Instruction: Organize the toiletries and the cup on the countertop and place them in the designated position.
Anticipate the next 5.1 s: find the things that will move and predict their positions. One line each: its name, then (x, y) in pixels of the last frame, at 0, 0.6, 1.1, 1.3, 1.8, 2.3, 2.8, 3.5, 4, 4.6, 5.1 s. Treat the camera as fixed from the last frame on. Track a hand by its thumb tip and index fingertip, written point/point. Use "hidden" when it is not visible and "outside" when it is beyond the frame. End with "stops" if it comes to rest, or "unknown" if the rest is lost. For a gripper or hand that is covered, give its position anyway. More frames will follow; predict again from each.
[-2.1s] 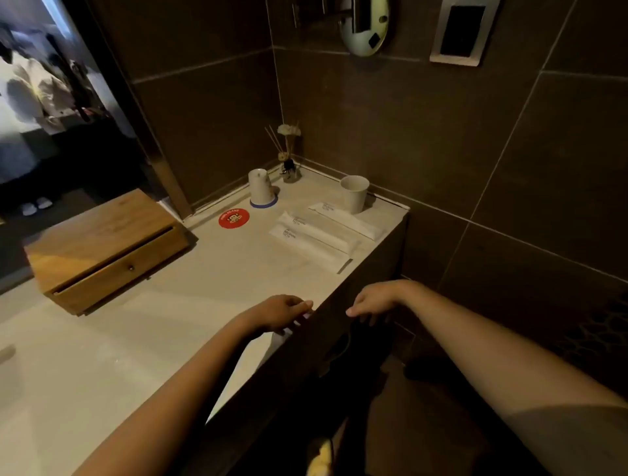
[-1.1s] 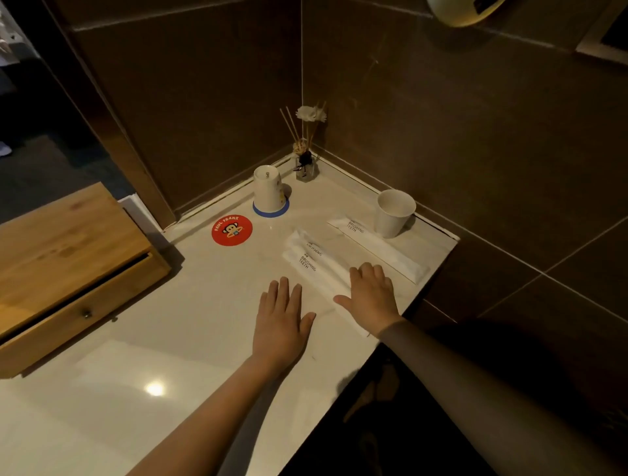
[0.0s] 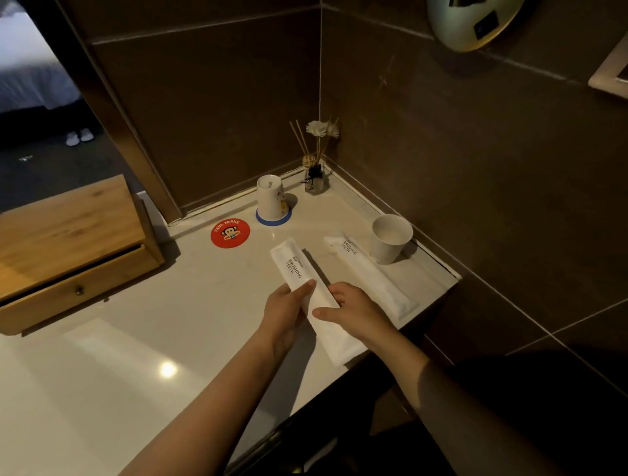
white toothbrush packet: (371, 277) (368, 274) (323, 288) (325, 280) (328, 288) (317, 284) (265, 290) (194, 280) (184, 282) (184, 285) (128, 300)
white toothbrush packet: (316, 299) (310, 311) (311, 303) (311, 290) (318, 293) (311, 292) (260, 300) (190, 290) (180, 294) (180, 296) (124, 312)
white cup: (390, 238) (390, 238) (390, 238) (390, 238) (390, 238) (389, 234) (294, 249) (230, 220) (223, 222) stops
left hand: (314, 284)/(307, 279) (311, 296)/(304, 288) (317, 290)/(321, 283) (324, 277)/(325, 276) (328, 276)/(320, 272) (319, 273)/(309, 269) (263, 277)/(250, 276) (187, 266)/(177, 263) (174, 269)/(166, 268) (174, 271)/(165, 270) (115, 289)/(107, 284)
right hand: (311, 308)/(320, 293) (377, 295)/(384, 280) (332, 306)/(342, 289) (333, 310)/(345, 289) (395, 252)/(412, 247) (373, 250)/(402, 228) (284, 264)/(297, 244) (230, 231)/(231, 202) (217, 234)/(219, 197) (223, 238)/(235, 213) (230, 245)/(234, 232)

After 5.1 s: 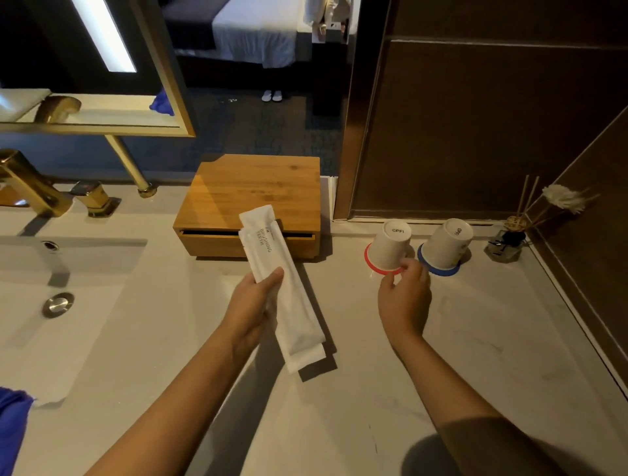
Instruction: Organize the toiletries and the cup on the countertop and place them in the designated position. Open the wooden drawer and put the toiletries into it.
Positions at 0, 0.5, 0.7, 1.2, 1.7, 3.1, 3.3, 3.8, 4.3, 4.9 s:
white toothbrush packet: (284, 283) (218, 243) (207, 218) (210, 207) (213, 209) (214, 214) (214, 214) (203, 220) (173, 291) (224, 278)
white toothbrush packet: (277, 292) (219, 253) (210, 230) (213, 222) (215, 221) (217, 221) (216, 221) (207, 226) (194, 297) (166, 307)
wooden drawer: (240, 246) (261, 249) (260, 248) (257, 249) (256, 262) (239, 301) (239, 307) (235, 315) (232, 321) (232, 321)
left hand: (282, 271)/(276, 261) (220, 234)/(213, 223) (211, 208)/(203, 198) (218, 199)/(212, 195) (219, 197)/(212, 198) (219, 199)/(212, 200) (219, 198)/(212, 197) (216, 206)/(211, 198) (202, 268)/(195, 256) (155, 281)/(149, 276)
right hand: (387, 275)/(398, 264) (293, 251)/(292, 232) (285, 247)/(286, 232) (283, 248)/(286, 237) (282, 259)/(283, 254) (273, 317)/(273, 313) (274, 325)/(273, 321) (271, 335)/(270, 330) (199, 291)/(215, 281) (268, 275)/(265, 262)

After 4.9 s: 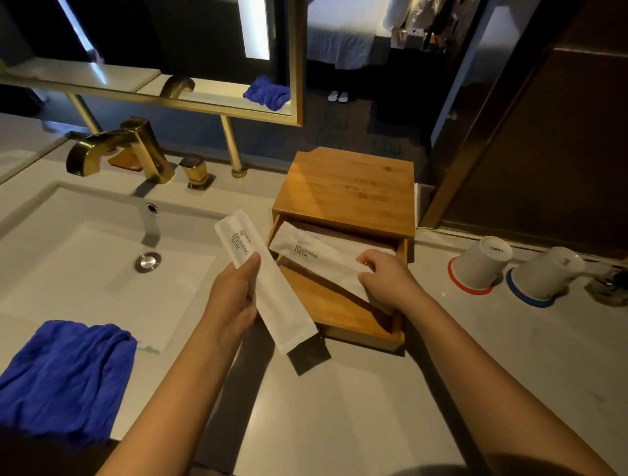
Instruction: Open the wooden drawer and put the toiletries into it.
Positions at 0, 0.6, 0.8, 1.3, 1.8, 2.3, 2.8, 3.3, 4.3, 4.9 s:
white toothbrush packet: (267, 282) (267, 279) (269, 279) (270, 279) (272, 279) (305, 276) (341, 240) (325, 282) stops
white toothbrush packet: (265, 285) (265, 282) (267, 282) (268, 282) (270, 282) (295, 283) (269, 278) (265, 279) (275, 278) (333, 264)
left hand: (261, 256)/(256, 250) (261, 254)/(254, 246) (263, 253)/(257, 246) (264, 254)/(256, 246) (267, 254)/(259, 246) (287, 252)/(288, 240) (263, 265)/(259, 257) (260, 266)/(251, 258) (269, 266)/(265, 253) (256, 269)/(250, 251)
right hand: (358, 270)/(353, 256) (359, 264)/(356, 244) (342, 276)/(339, 256) (346, 265)/(339, 259) (347, 267)/(341, 258) (308, 273)/(315, 268) (350, 242)/(349, 232) (344, 276)/(332, 274) (298, 273)/(294, 286) (355, 260)/(345, 247)

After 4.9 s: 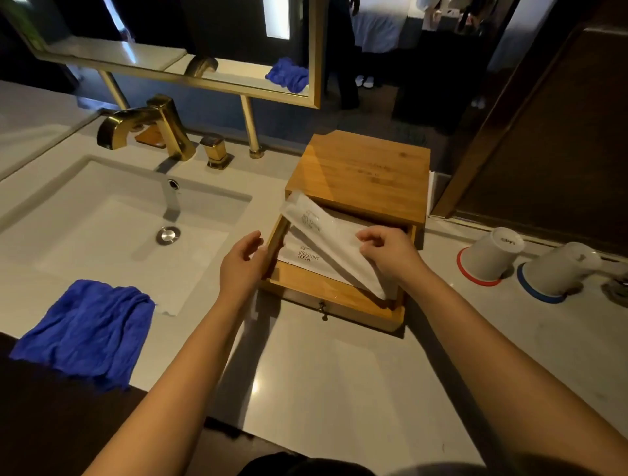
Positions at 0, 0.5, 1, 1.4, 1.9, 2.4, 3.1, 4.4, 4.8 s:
white toothbrush packet: (339, 244) (324, 283) (325, 280) (325, 282) (317, 280) stops
wooden drawer: (329, 292) (329, 292) (329, 292) (329, 292) (328, 293) (324, 293) (322, 291) (343, 252) (348, 240)
left hand: (265, 244)/(261, 228) (267, 247)/(277, 241) (266, 248)/(273, 241) (267, 250)/(275, 242) (270, 251)/(283, 248) (271, 251)/(284, 248) (270, 246)/(280, 245) (318, 195)/(322, 170) (321, 200)/(321, 170)
right hand: (361, 242)/(353, 229) (356, 281)/(344, 279) (357, 281)/(353, 277) (358, 281)/(356, 274) (323, 300)/(326, 305) (334, 298)/(327, 295) (314, 303)/(302, 309) (338, 253)/(325, 265) (343, 240)/(331, 250)

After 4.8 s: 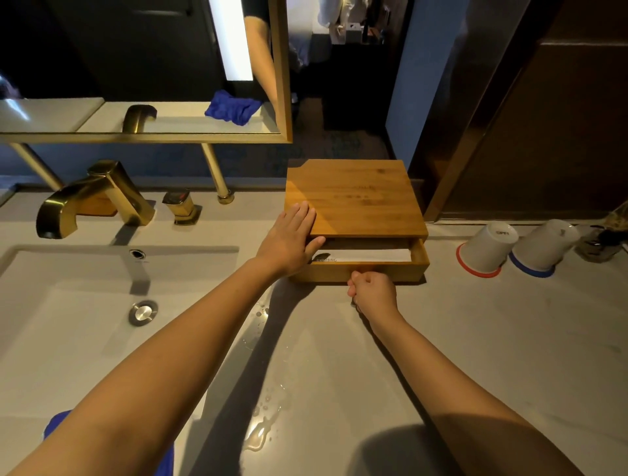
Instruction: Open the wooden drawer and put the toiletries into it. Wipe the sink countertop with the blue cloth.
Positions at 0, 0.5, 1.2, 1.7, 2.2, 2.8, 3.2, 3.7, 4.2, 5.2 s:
wooden drawer: (357, 269) (358, 250) (355, 249) stops
blue cloth: (162, 461) (162, 461) (162, 461) (162, 461) outside outside (191, 410) (335, 337) (355, 290) (329, 284)
left hand: (322, 236)/(312, 204) (323, 238)/(312, 206) (313, 275)/(304, 252) (227, 397)/(228, 380) outside/(47, 470) outside (171, 416)/(170, 389) (307, 385)/(290, 361) (253, 451)/(207, 456) (262, 443)/(206, 452)
right hand: (354, 270)/(345, 284) (349, 245)/(342, 259) (332, 263)/(344, 273) (245, 368)/(244, 339) outside/(103, 443) (119, 454)/(111, 459) (197, 408)/(183, 393) (346, 318)/(338, 311) (354, 314)/(344, 286) (318, 296)/(310, 270)

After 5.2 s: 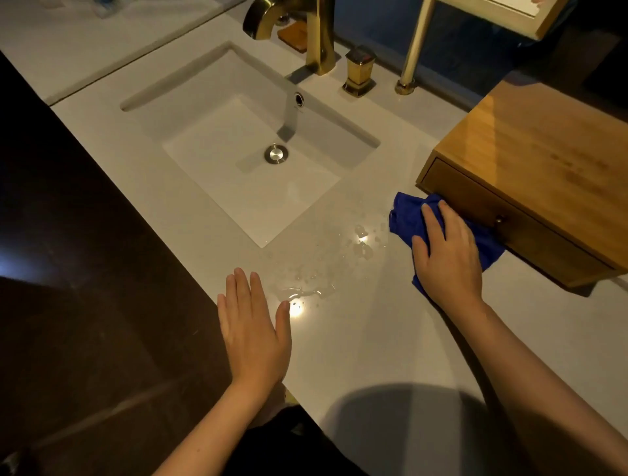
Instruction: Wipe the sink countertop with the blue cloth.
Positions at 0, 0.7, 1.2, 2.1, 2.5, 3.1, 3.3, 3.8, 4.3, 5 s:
blue cloth: (440, 236) (399, 204) (348, 195) (289, 248) (281, 284) (350, 258) (376, 257) (409, 287) (400, 295) (311, 300)
left hand: (286, 298)/(252, 271) (283, 299)/(253, 272) (282, 295)/(250, 268) (287, 326)/(230, 294) (286, 347)/(233, 304) (286, 343)/(235, 301) (286, 344)/(235, 300) (274, 327)/(240, 288) (244, 262)/(232, 227) (245, 262)/(234, 228)
right hand: (419, 238)/(431, 209) (369, 203)/(397, 178) (321, 207)/(334, 179) (272, 272)/(260, 244) (279, 300)/(258, 287) (341, 265)/(323, 248) (358, 257)/(349, 235) (387, 272)/(393, 245) (385, 272)/(419, 256) (293, 286)/(306, 252)

